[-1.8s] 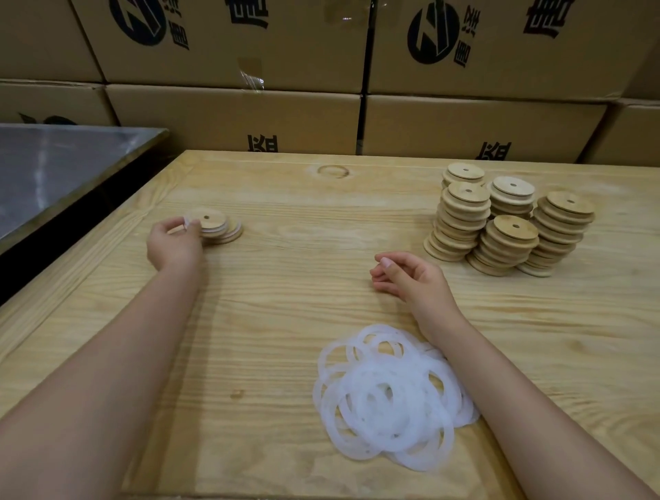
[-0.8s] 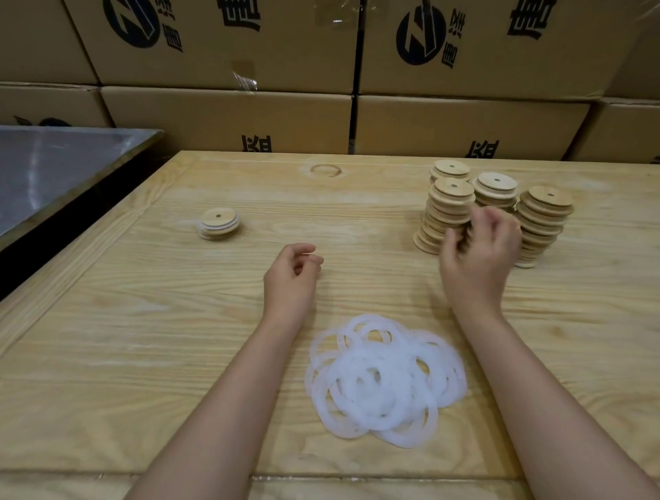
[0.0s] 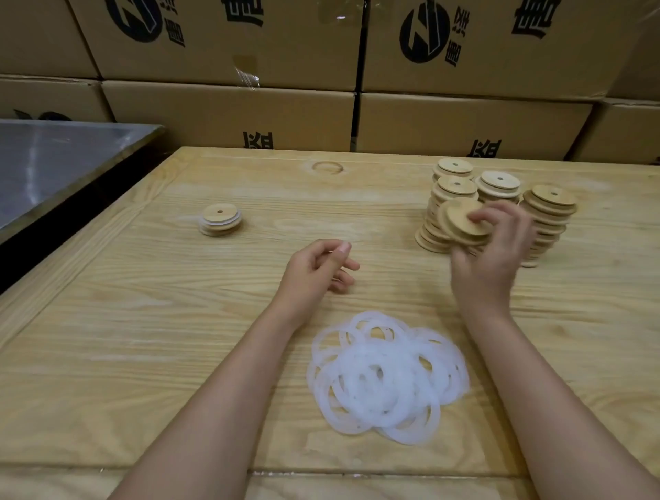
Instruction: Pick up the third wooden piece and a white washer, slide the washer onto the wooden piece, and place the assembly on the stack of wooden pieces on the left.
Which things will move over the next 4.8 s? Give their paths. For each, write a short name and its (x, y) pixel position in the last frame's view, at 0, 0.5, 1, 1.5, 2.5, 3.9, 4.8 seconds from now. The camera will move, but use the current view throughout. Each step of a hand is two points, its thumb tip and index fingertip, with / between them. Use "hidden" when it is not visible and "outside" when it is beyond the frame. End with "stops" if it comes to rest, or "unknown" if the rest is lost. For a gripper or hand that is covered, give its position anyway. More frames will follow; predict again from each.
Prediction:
round wooden lid: (465, 220) (346, 254) (347, 255) (348, 259) (357, 267) (348, 257) (350, 252)
white ring washer: hidden hidden hidden (350, 283) (358, 267) (350, 255) (350, 249)
left hand: (345, 244)/(351, 247) (341, 247)/(346, 249) (343, 255)/(345, 242) (345, 260)/(352, 251) (351, 256)/(359, 251) (332, 241)/(345, 245) (333, 240)/(344, 241)
right hand: (464, 245)/(473, 218) (364, 278)/(356, 246) (329, 336)/(332, 328) (353, 265)/(352, 260) (372, 251)/(372, 248) (370, 256)/(371, 267) (368, 261)/(367, 269)

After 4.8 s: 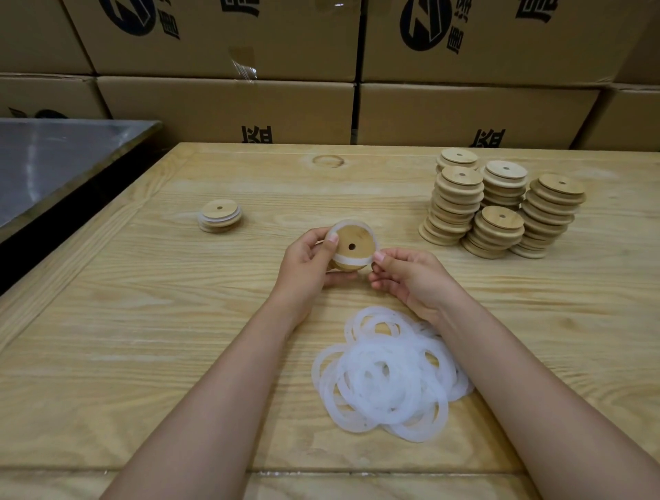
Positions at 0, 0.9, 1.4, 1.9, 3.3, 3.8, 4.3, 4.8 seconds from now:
round wooden lid: (353, 246) (345, 249) (340, 244) (335, 241) (343, 239) (342, 237) (347, 237) (346, 248)
white ring washer: (353, 243) (345, 247) (340, 242) (335, 240) (343, 239) (342, 239) (347, 238) (346, 251)
left hand: (335, 235)/(346, 235) (337, 233)/(346, 241) (330, 228)/(342, 232) (325, 228)/(337, 229) (334, 232)/(336, 232) (330, 228)/(333, 231) (340, 232)/(337, 232) (336, 239)/(349, 243)
right hand: (372, 256)/(371, 263) (363, 259)/(363, 268) (353, 258)/(354, 268) (349, 260)/(353, 267) (357, 257)/(354, 267) (352, 263)/(354, 269) (361, 255)/(358, 263) (366, 248)/(367, 234)

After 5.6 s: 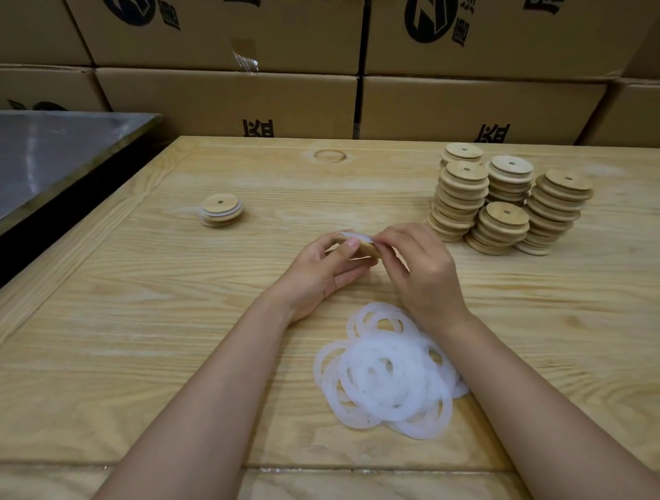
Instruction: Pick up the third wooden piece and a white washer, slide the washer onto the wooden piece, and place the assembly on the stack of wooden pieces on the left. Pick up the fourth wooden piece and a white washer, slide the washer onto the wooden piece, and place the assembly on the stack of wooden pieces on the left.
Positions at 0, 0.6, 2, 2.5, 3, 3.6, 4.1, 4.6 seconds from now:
round wooden lid: (360, 245) (359, 239) (328, 231) (212, 190) (219, 197) stops
white ring washer: (359, 239) (359, 235) (328, 232) (211, 191) (221, 200) (214, 201) stops
left hand: (357, 241)/(368, 243) (359, 239)/(362, 230) (324, 231)/(308, 212) (207, 185)/(191, 181) (202, 184)/(176, 194) (312, 246)/(326, 248) stops
right hand: (384, 237)/(381, 237) (390, 238)/(386, 240) (372, 251)/(367, 238) (380, 248)/(372, 251) (379, 248)/(373, 253) (387, 244)/(378, 244) (492, 230)/(515, 211) (487, 227)/(512, 219)

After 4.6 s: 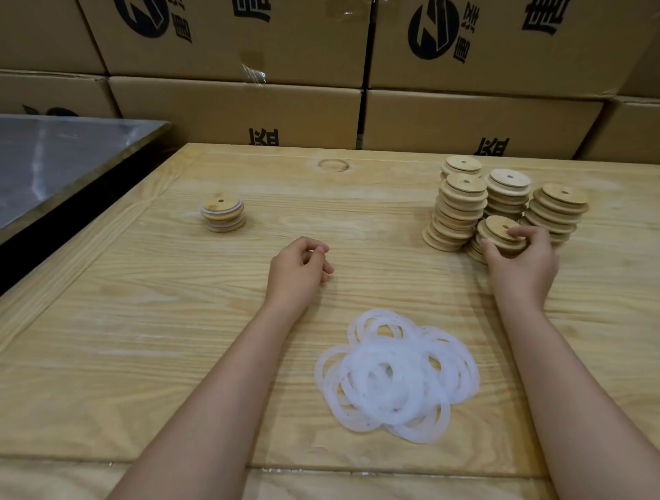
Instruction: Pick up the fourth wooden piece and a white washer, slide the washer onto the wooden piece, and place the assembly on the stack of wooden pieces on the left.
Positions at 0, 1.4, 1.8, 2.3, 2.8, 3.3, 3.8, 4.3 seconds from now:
round wooden lid: (503, 231) (351, 259) (357, 265) (358, 269) (359, 270) (358, 268) (353, 264) (350, 258)
white ring washer: hidden (379, 306) (373, 270) (366, 271) (362, 270) (360, 267) (357, 261) (352, 256)
left hand: (316, 248)/(327, 251) (350, 259)/(355, 245) (351, 264)/(360, 253) (344, 261)/(365, 260) (353, 254)/(364, 257) (350, 253)/(361, 256) (343, 246)/(355, 251) (337, 241)/(350, 244)
right hand: (486, 238)/(510, 231) (377, 291)/(380, 290) (381, 250)/(384, 250) (372, 250)/(376, 250) (374, 251)/(374, 250) (376, 253)/(377, 249) (378, 256)/(378, 261) (371, 261)/(369, 268)

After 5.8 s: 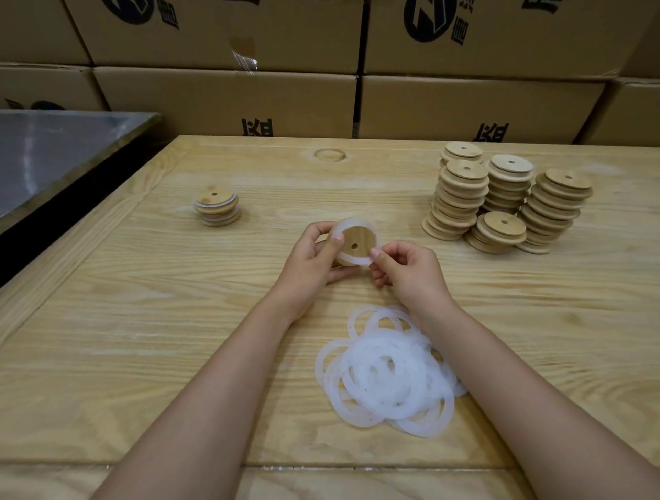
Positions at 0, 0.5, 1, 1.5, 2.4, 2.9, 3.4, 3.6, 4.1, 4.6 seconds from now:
round wooden lid: (354, 244) (338, 241) (346, 240) (340, 238) (337, 240) (343, 239) (341, 235) (341, 235) (352, 238) (344, 236)
white ring washer: (354, 241) (338, 239) (346, 238) (341, 236) (338, 239) (343, 238) (341, 236) (341, 237) (351, 238) (344, 238)
left hand: (341, 233)/(346, 229) (329, 226)/(346, 233) (340, 231)/(348, 229) (332, 228)/(343, 226) (330, 227)/(336, 234) (335, 229)/(337, 229) (332, 225)/(333, 230) (333, 226)/(337, 230) (350, 237)/(341, 227) (338, 230)/(338, 228)
right hand: (371, 249)/(371, 261) (357, 252)/(361, 264) (360, 253)/(359, 262) (358, 252)/(357, 261) (354, 259)/(358, 265) (361, 254)/(356, 263) (356, 255)/(358, 263) (355, 255)/(358, 264) (364, 248)/(362, 262) (360, 252)/(357, 263)

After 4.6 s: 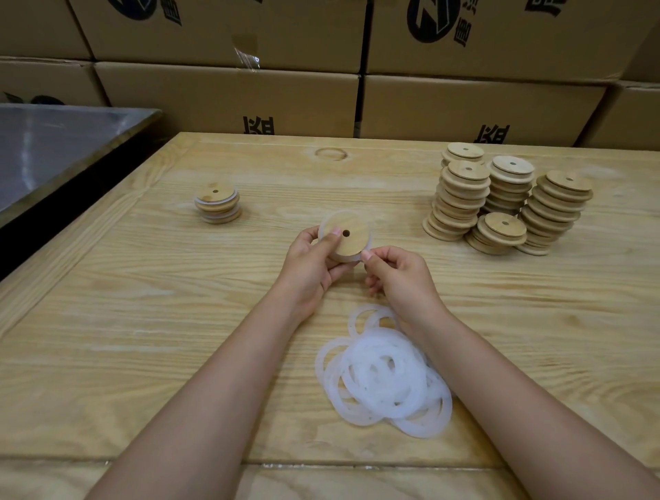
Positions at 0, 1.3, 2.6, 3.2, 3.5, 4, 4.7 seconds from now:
round wooden lid: (345, 235) (357, 250) (354, 252) stops
white ring washer: (345, 237) (355, 246) stops
left hand: (339, 229)/(339, 227) (373, 245)/(377, 249) (373, 257)/(366, 254) (376, 258)/(362, 255) (377, 259)/(363, 255) (377, 258)/(363, 255) (372, 267)/(354, 243)
right hand: (361, 251)/(358, 261) (392, 238)/(387, 239) (384, 250)/(381, 253) (385, 246)/(379, 244) (383, 246)/(378, 248) (380, 248)/(376, 245) (376, 253)/(370, 253)

